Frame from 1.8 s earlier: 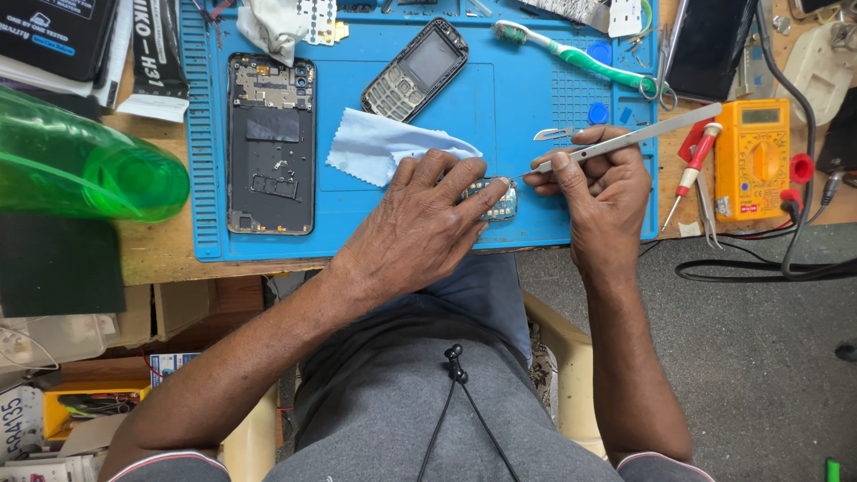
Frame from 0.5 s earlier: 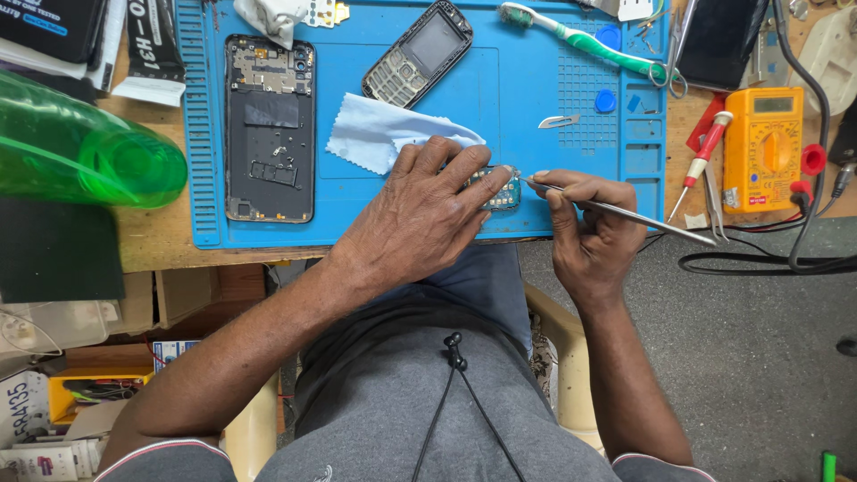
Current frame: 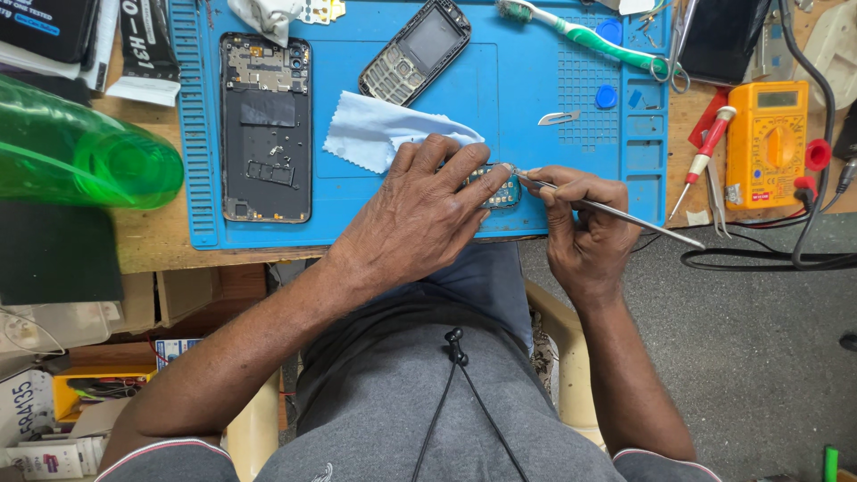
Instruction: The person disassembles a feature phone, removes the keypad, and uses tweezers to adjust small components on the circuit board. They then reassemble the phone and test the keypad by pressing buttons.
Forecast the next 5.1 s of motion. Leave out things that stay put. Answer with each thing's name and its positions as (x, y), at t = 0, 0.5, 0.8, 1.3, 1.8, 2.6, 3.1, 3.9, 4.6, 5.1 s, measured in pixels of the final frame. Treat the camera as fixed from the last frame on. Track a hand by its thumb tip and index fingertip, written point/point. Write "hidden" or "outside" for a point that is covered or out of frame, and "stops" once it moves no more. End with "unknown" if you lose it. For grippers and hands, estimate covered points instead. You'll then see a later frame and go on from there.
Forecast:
long steel tweezers: (611, 210) (606, 213) (613, 210) (633, 163) (632, 158) (628, 150) (628, 146) (619, 175) (633, 97) (621, 95)
small scalpel blade: (558, 118) (558, 118) (558, 118) (558, 118) (558, 118) (558, 118) (558, 118) (558, 118) (558, 118) (548, 135)
right hand: (544, 192)/(567, 187) (543, 193)/(565, 189) (548, 186)/(572, 182) (564, 165)/(589, 157) (564, 159)/(589, 152) (566, 152)/(588, 143) (564, 149)/(587, 140) (550, 166)/(572, 164) (639, 132)/(650, 109) (570, 123)/(552, 107)

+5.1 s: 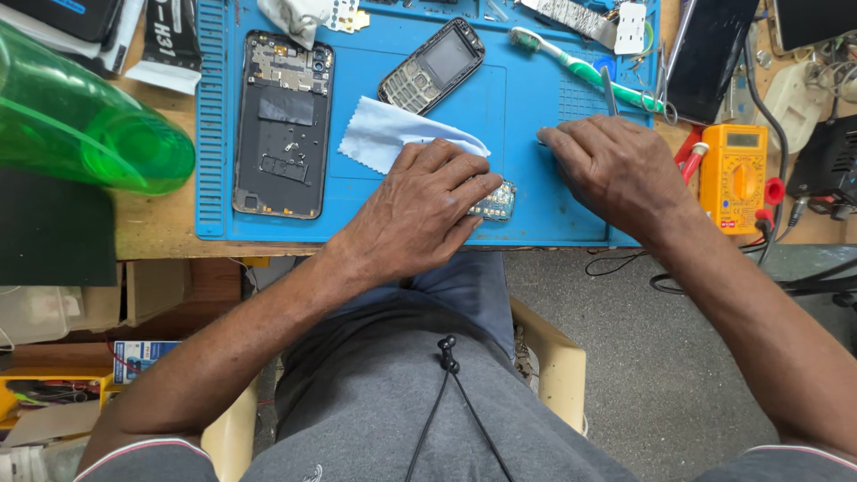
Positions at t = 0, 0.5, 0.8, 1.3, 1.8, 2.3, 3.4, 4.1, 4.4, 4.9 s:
long steel tweezers: (612, 110) (612, 110) (612, 110) (612, 110) (612, 110) (612, 110) (612, 110) (607, 131) (591, 129) (591, 131)
feature phone circuit board: (485, 199) (476, 216) (473, 216) (472, 213) (474, 211) (472, 212) (486, 194) (481, 201) stops
small scalpel blade: (548, 160) (542, 175) (528, 185) (507, 201) (511, 200) (515, 195) (533, 185) stops
left hand: (476, 223)/(498, 182) (454, 216)/(492, 203) (459, 235)/(492, 207) (458, 230)/(489, 205) (459, 227)/(489, 204) (458, 229)/(489, 204) (478, 224)/(503, 185) stops
right hand: (566, 153)/(550, 136) (552, 185)/(535, 156) (532, 204)/(516, 195) (531, 206)/(511, 197) (541, 204)/(514, 194) (529, 197)/(520, 188) (650, 157)/(656, 139) (573, 148)/(593, 123) (556, 146)/(577, 122) (557, 147)/(579, 121)

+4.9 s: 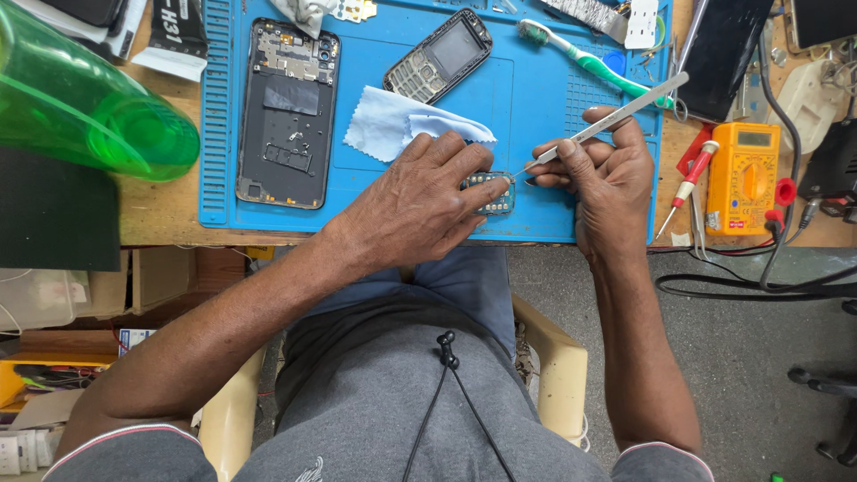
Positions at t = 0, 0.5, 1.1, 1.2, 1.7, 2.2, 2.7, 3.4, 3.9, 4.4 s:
long steel tweezers: (603, 125) (602, 126) (604, 127) (605, 126) (603, 126) (605, 128) (606, 130) (597, 219) (593, 212) (590, 213)
left hand: (477, 219)/(504, 183) (476, 218)/(502, 185) (476, 221)/(500, 181) (476, 220)/(500, 180) (473, 218)/(499, 178) (473, 221)/(499, 180) (474, 218)/(497, 182) (475, 222)/(486, 178) stops
right hand: (566, 140)/(590, 114) (564, 140)/(589, 115) (561, 142)/(589, 116) (561, 143)/(588, 117) (556, 145)/(583, 119) (556, 147)/(586, 121) (554, 148)/(586, 124) (545, 199)/(578, 199) (542, 194)/(573, 195) (539, 195)/(570, 195)

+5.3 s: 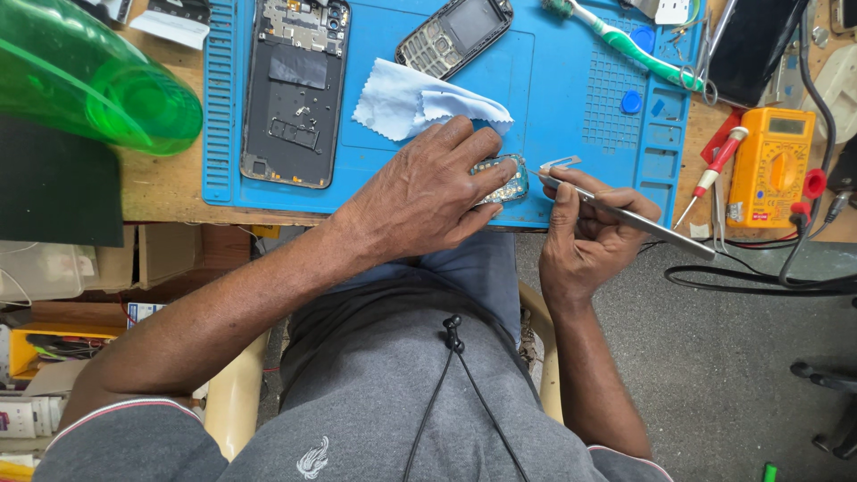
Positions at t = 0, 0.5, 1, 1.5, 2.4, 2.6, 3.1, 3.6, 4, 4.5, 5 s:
long steel tweezers: (623, 214) (610, 223) (609, 225) (603, 225) (599, 226) (599, 225) (598, 222) (597, 222) (652, 184) (623, 200) (618, 198)
right hand: (567, 187)/(603, 195) (556, 193)/(591, 199) (554, 196)/(589, 203) (549, 191)/(584, 200) (548, 194)/(581, 203) (546, 193)/(580, 201) (546, 189)/(579, 197) (546, 189)/(581, 198) (597, 161)/(627, 168) (565, 177)/(589, 174) (565, 173)/(586, 173)

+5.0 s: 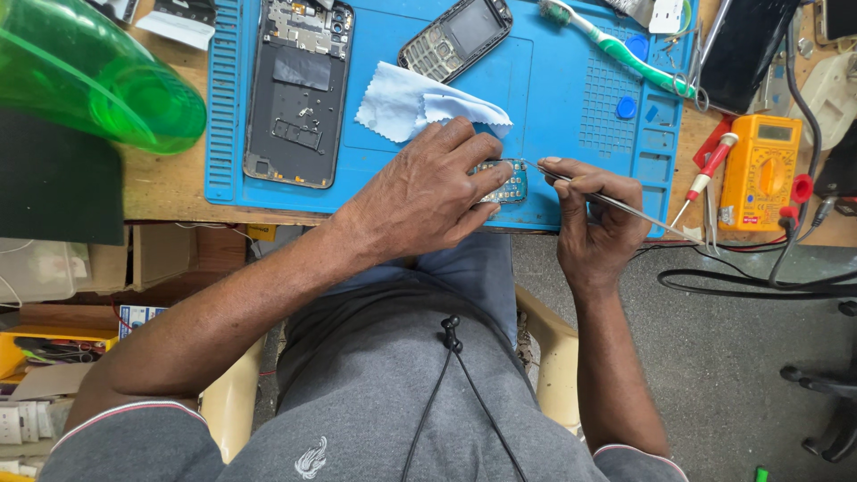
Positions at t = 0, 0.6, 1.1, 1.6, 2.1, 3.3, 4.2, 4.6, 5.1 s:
long steel tweezers: (613, 204) (613, 204) (615, 198) (685, 125) (549, 157) (691, 161) (644, 153) stops
feature phone circuit board: (494, 181) (495, 180) (495, 179) (497, 182) (495, 179) (501, 154) (506, 160) (506, 159) (500, 164)
small scalpel blade: (559, 164) (559, 164) (559, 164) (559, 164) (559, 164) (559, 164) (572, 160) (567, 152) (587, 163)
left hand: (493, 212)/(505, 171) (493, 210)/(505, 170) (494, 208)/(505, 168) (492, 214)/(508, 168) (494, 211)/(508, 168) (480, 181)/(521, 167) (497, 192)/(520, 172) (492, 188)/(524, 174) (492, 201)/(521, 178)
right hand: (562, 181)/(582, 180) (560, 184)/(583, 179) (563, 177)/(586, 174) (615, 139)/(628, 129) (534, 154)/(541, 152) (652, 174)/(653, 154) (590, 153)/(576, 136) (581, 150)/(569, 132) (591, 171)/(577, 154)

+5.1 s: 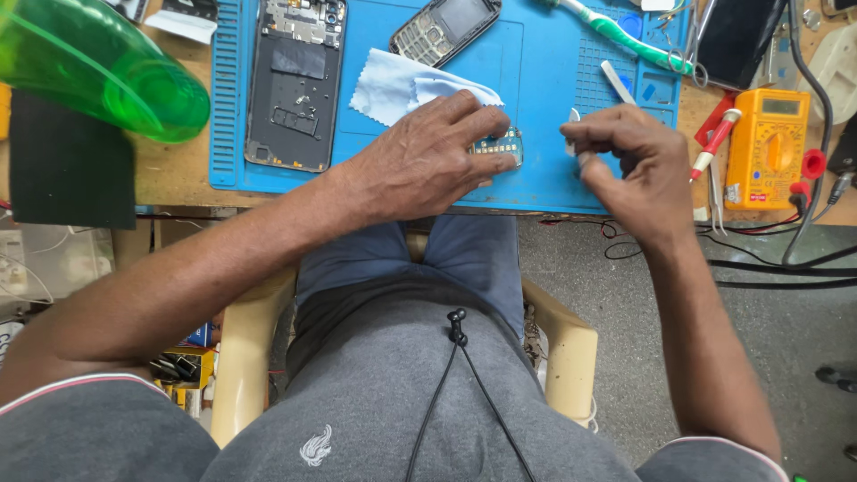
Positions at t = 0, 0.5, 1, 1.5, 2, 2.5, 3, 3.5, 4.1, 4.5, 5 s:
small scalpel blade: (573, 131) (529, 160) (522, 163) (517, 162) (518, 159) (517, 162) (517, 163) (516, 163) (514, 163) (518, 162) (542, 152)
right hand: (581, 153)/(567, 136) (548, 164)/(547, 155) (541, 166)/(540, 163) (540, 167)/(538, 163) (545, 162)/(539, 163) (542, 164)/(537, 162) (548, 168)/(538, 163) (543, 165)/(536, 163) (541, 166)/(534, 164) (547, 162)/(538, 162) (548, 163)/(551, 153)

